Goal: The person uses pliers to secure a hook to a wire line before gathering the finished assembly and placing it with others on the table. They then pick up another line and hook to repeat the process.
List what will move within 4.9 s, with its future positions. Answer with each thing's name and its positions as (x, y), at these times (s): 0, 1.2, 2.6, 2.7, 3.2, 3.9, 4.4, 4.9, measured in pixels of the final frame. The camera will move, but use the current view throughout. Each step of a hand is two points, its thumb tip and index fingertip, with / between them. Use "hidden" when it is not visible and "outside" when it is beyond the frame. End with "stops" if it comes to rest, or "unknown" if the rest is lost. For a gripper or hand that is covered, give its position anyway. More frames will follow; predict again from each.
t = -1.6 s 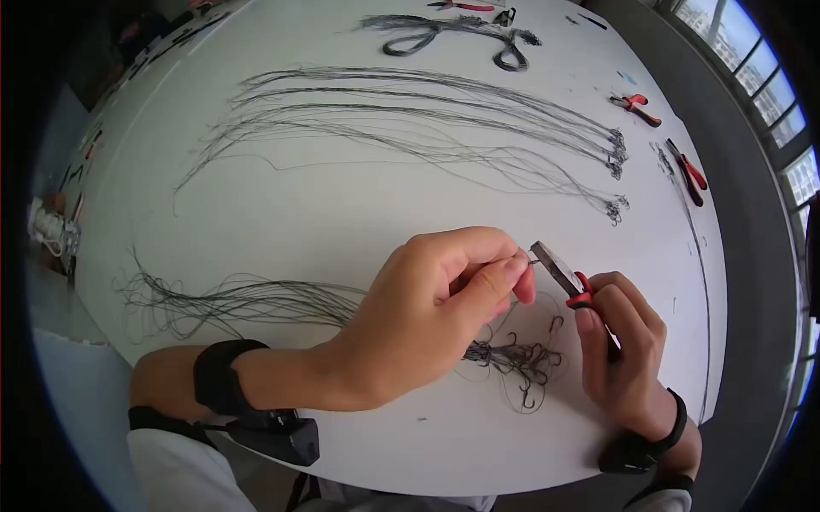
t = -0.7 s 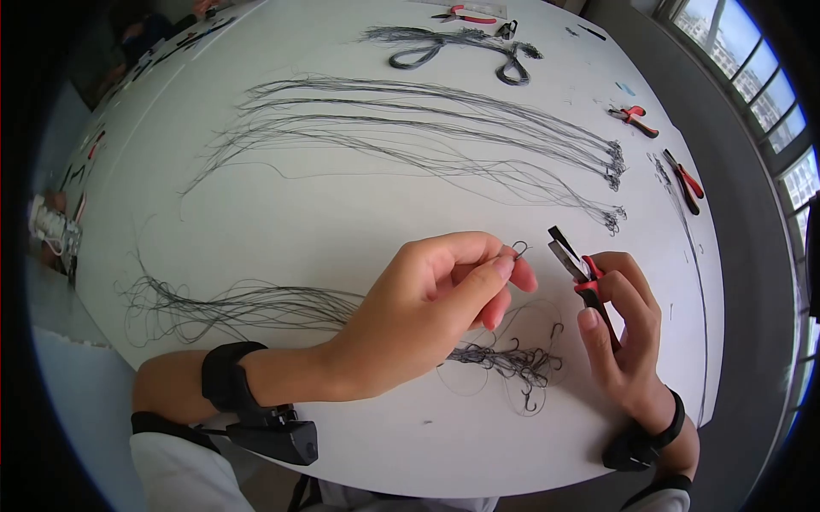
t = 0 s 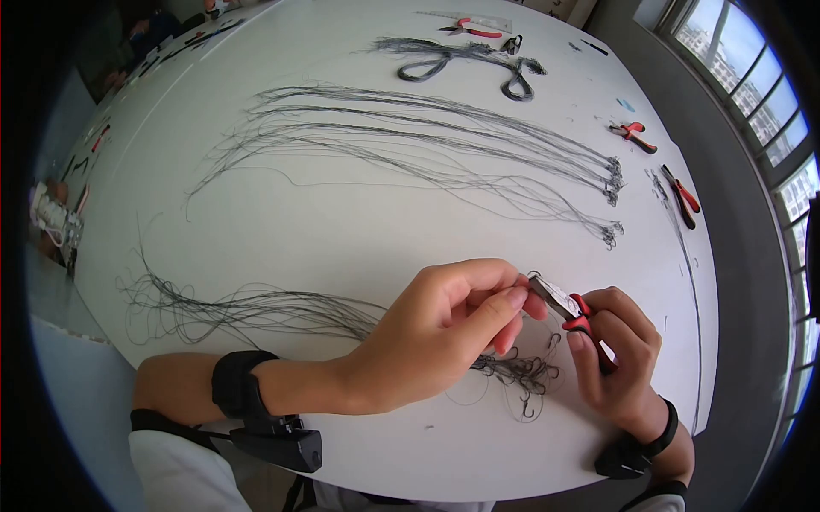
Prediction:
red and black flat-nose pliers: (573, 314) (571, 314) (571, 278) (566, 280) stops
single wire line with hook: (529, 279) (526, 292) (527, 291) (531, 296) (552, 354) (550, 363) stops
left hand: (521, 291)/(537, 317) (518, 298)/(530, 322) (517, 295)/(516, 328) (518, 298)/(520, 326) (524, 364)/(522, 369) (533, 368)/(536, 357) (535, 373)/(532, 362) (537, 366)/(534, 373)
right hand: (565, 335)/(585, 333) (558, 344)/(579, 334) (574, 307)/(587, 296) (574, 309)/(585, 293) (550, 364)/(570, 342) (557, 373)/(560, 367) stops

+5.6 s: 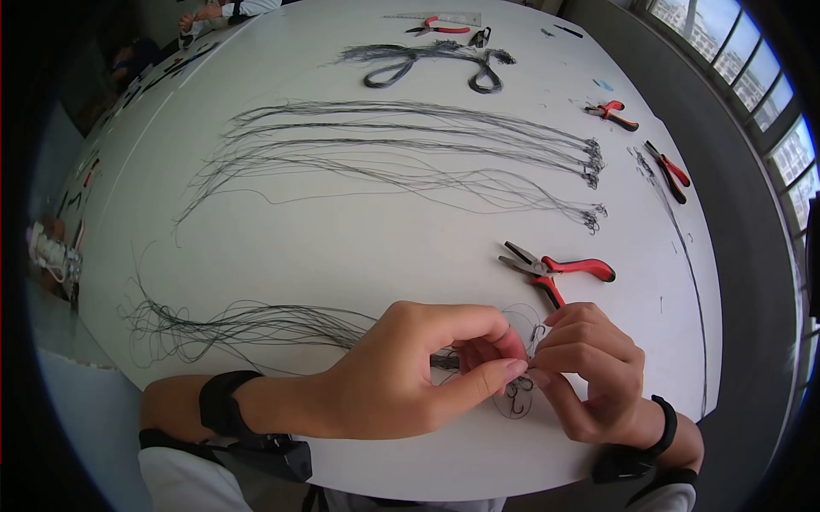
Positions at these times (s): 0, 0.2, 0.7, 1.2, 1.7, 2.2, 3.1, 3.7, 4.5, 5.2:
single wire line with hook: (529, 364) (527, 366) (523, 363) (525, 364) (532, 370) (467, 167) (394, 157) hidden hidden hidden
left hand: (510, 374)/(509, 368) (507, 380)/(505, 368) (504, 373)/(502, 373) (502, 369)/(499, 365) (505, 369)/(513, 365) (415, 128)/(456, 184) (175, 118)/(190, 135) (337, 176)/(372, 143) (357, 186)/(369, 191) (349, 180)/(359, 191)
right hand: (542, 374)/(540, 369) (537, 377)/(536, 373) (528, 380)/(529, 374) (535, 378)/(530, 381) (541, 374)/(542, 377) (673, 267)/(657, 291) (616, 219)/(609, 233) (599, 233)/(600, 236) (594, 217)/(593, 204) (587, 236)/(579, 212)

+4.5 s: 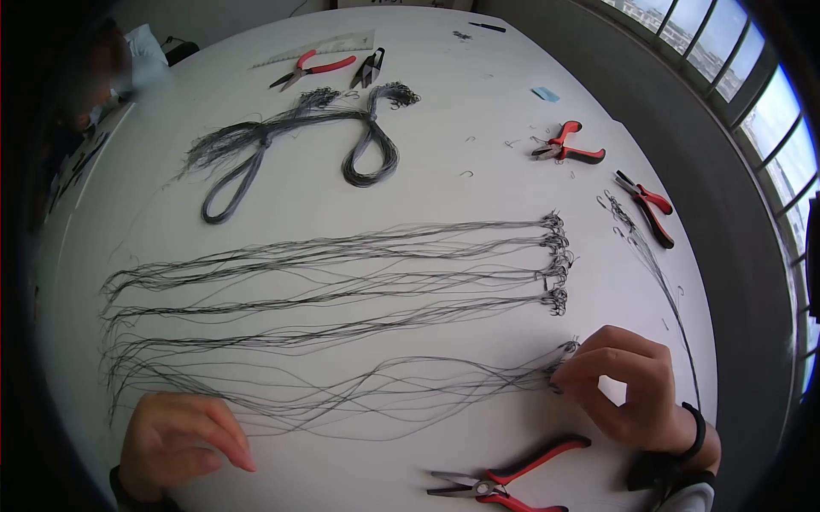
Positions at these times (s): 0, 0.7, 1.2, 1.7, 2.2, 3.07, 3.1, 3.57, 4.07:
left hand: (225, 464)/(242, 458) (215, 450)/(232, 453) (209, 445)/(228, 453) stops
right hand: (563, 382)/(561, 375) (552, 398)/(539, 386) (558, 389)/(546, 377) (562, 388)/(548, 375) (559, 391)/(547, 378) (571, 381)/(555, 366) stops

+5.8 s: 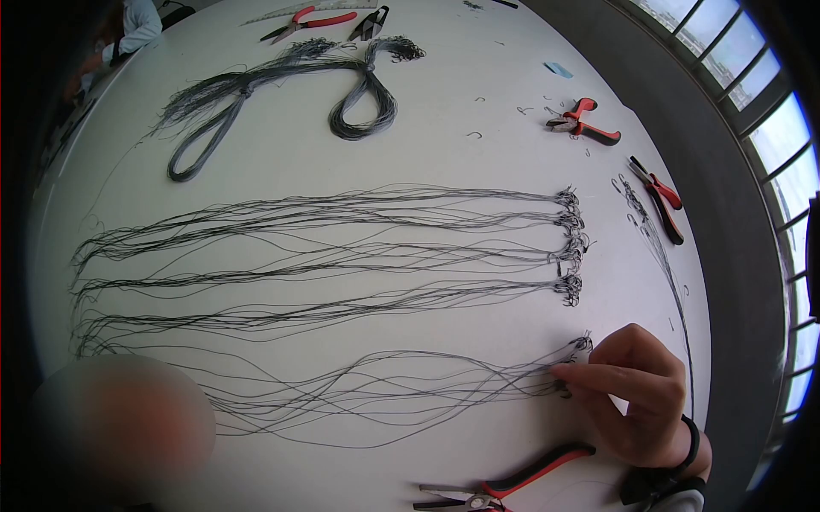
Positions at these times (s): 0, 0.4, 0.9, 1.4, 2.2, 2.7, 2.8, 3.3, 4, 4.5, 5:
right hand: (579, 382)/(563, 369) (576, 381)/(561, 370) (571, 387)/(560, 376) (573, 390)/(562, 380) (582, 380)/(564, 369) (584, 378)/(571, 367) (583, 380)/(576, 374) (562, 399)/(566, 390) (581, 392)/(593, 390) (575, 397)/(584, 395) (588, 388)/(598, 388)

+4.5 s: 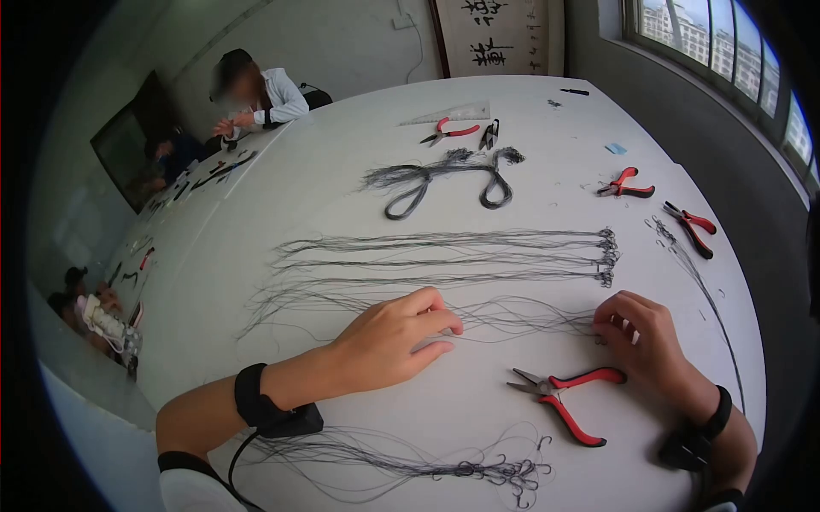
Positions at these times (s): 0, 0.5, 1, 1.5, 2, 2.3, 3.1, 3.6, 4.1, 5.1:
left hand: (447, 347)/(449, 335) (447, 339)/(446, 333) (477, 316)/(474, 305) (483, 312)/(477, 306) (493, 318)/(492, 307) (512, 324)/(508, 313) (515, 320)/(511, 314) (528, 328)/(529, 320) (541, 333)/(545, 324) (391, 288)/(392, 287)
right hand: (603, 328)/(605, 322) (608, 320)/(609, 314) (601, 333)/(600, 322) (602, 334)/(602, 325) (604, 331)/(605, 325) (613, 335)/(609, 325) (599, 346)/(603, 338) (597, 345)/(600, 339) (598, 344)/(599, 338) (610, 325)/(612, 319)

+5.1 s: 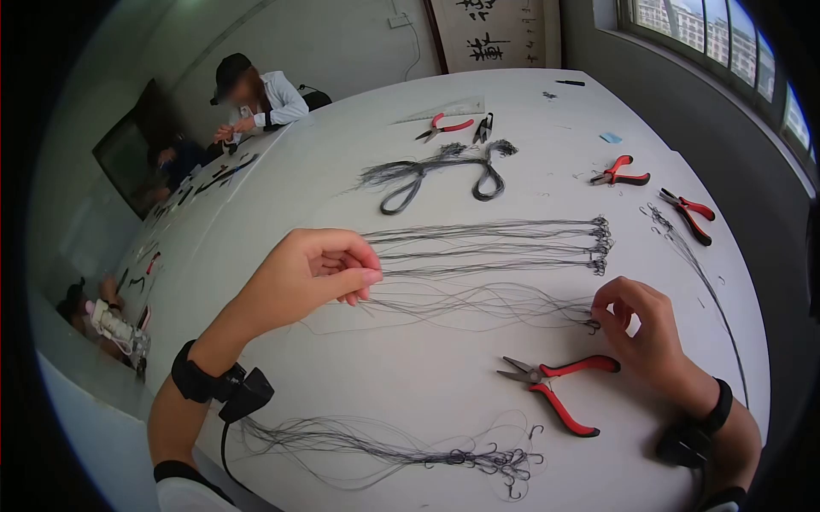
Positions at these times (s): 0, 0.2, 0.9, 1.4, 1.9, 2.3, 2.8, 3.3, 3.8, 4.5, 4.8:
single wire line with hook: (410, 287) (388, 308) (383, 341) (550, 340) stops
bundle of hooked wire lines: (416, 305) (416, 305) (416, 305) (416, 305) (416, 305) (576, 305) (584, 306) (527, 300) (433, 290) (425, 279) (427, 279)
left hand: (378, 278)/(379, 277) (289, 305)/(289, 305) (257, 379)/(257, 371) (355, 331)/(363, 305) (525, 323)/(532, 282) (562, 319)/(560, 298) (563, 311)/(556, 305) (501, 301)/(497, 297) (359, 290)/(358, 289) (315, 278)/(315, 278) (317, 279)/(316, 277)
right hand: (601, 312)/(603, 306) (605, 318)/(602, 312) (607, 336)/(605, 330) (582, 330)/(592, 305) (592, 326)/(595, 314) (603, 315)/(599, 310) (604, 308)/(601, 299) (604, 306)/(603, 302) (596, 295)/(595, 293) (594, 273)/(593, 269) (592, 273)/(592, 269)

